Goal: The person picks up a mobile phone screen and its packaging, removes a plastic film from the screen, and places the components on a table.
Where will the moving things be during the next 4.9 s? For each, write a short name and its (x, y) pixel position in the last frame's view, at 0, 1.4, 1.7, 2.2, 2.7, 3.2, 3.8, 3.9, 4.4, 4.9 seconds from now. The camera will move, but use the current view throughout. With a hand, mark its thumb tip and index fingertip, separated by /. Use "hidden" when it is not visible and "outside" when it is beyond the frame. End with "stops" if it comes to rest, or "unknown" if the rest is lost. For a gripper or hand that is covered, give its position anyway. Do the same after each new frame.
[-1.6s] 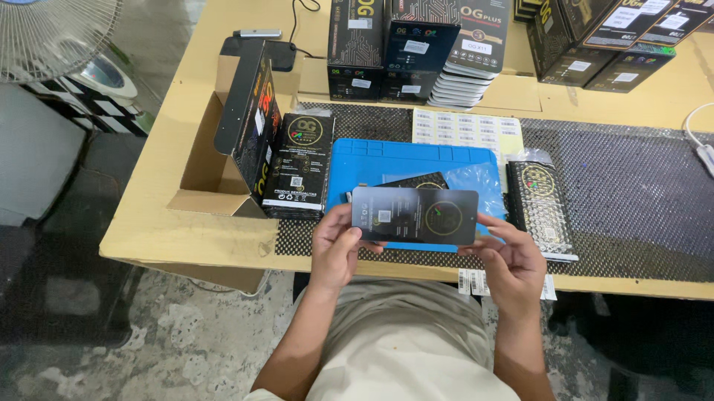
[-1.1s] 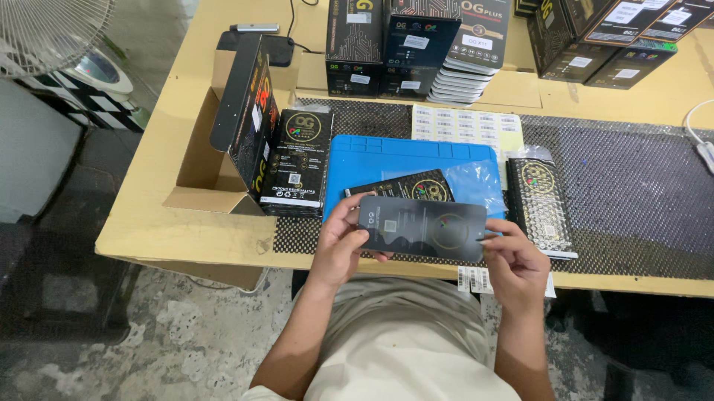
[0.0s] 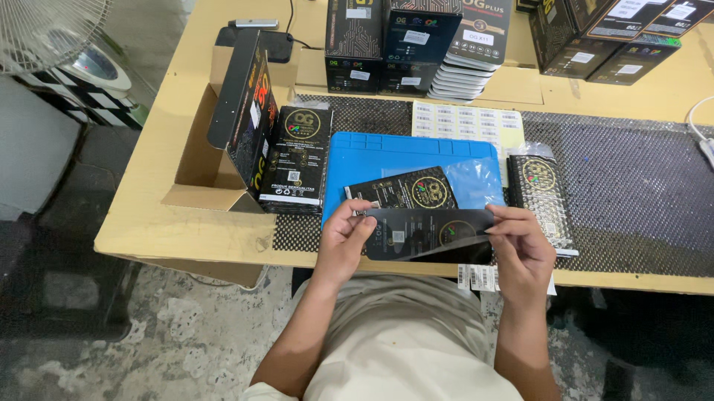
phone screen with printed protective film: (428, 235) (447, 208) (445, 220) (438, 246) (430, 237) (416, 203) (419, 197) (418, 197) (395, 165) (392, 171)
left hand: (367, 221)/(368, 210) (379, 173)/(384, 166) (372, 189)/(379, 180) (384, 223)/(388, 219) (374, 219)/(376, 213) (363, 209)/(363, 201) (360, 211)/(362, 197) (360, 211)/(362, 198) (353, 206)/(346, 191) (372, 226)/(356, 195)
right hand: (496, 233)/(494, 234) (550, 177)/(552, 178) (543, 186)/(548, 185) (516, 199)/(511, 204) (519, 263)/(513, 266) (464, 296)/(455, 229) (420, 276)/(418, 205) (450, 261)/(451, 195) (500, 237)/(498, 192) (404, 241)/(405, 202)

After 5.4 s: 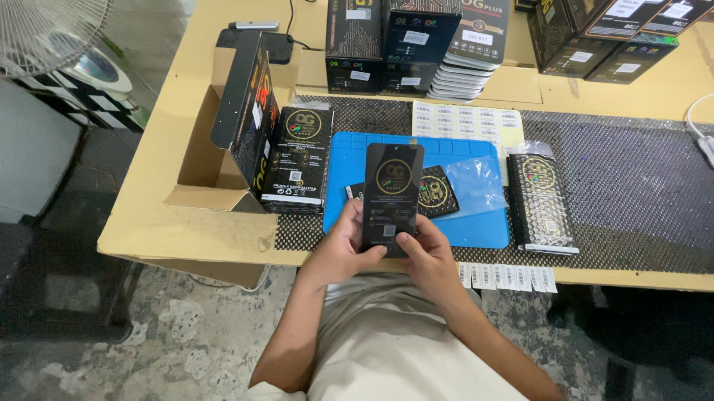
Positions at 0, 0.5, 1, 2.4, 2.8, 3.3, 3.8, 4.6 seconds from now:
phone screen with printed protective film: (392, 200) (403, 212) (412, 226) (400, 216) (415, 225) (404, 211) (422, 177) (358, 180)
left hand: (392, 252)/(375, 215) (390, 258)/(383, 230) (386, 269)/(385, 238) (386, 263)/(378, 231) (388, 269)/(384, 237) (387, 260)/(379, 226) (397, 214)/(383, 175) (359, 222)/(354, 184)
right hand: (400, 234)/(395, 216) (413, 231)/(405, 222) (429, 218)/(421, 200) (464, 200)/(409, 199) (439, 196)/(427, 170) (480, 199)/(416, 182) (408, 222)/(399, 206) (374, 247)/(370, 222)

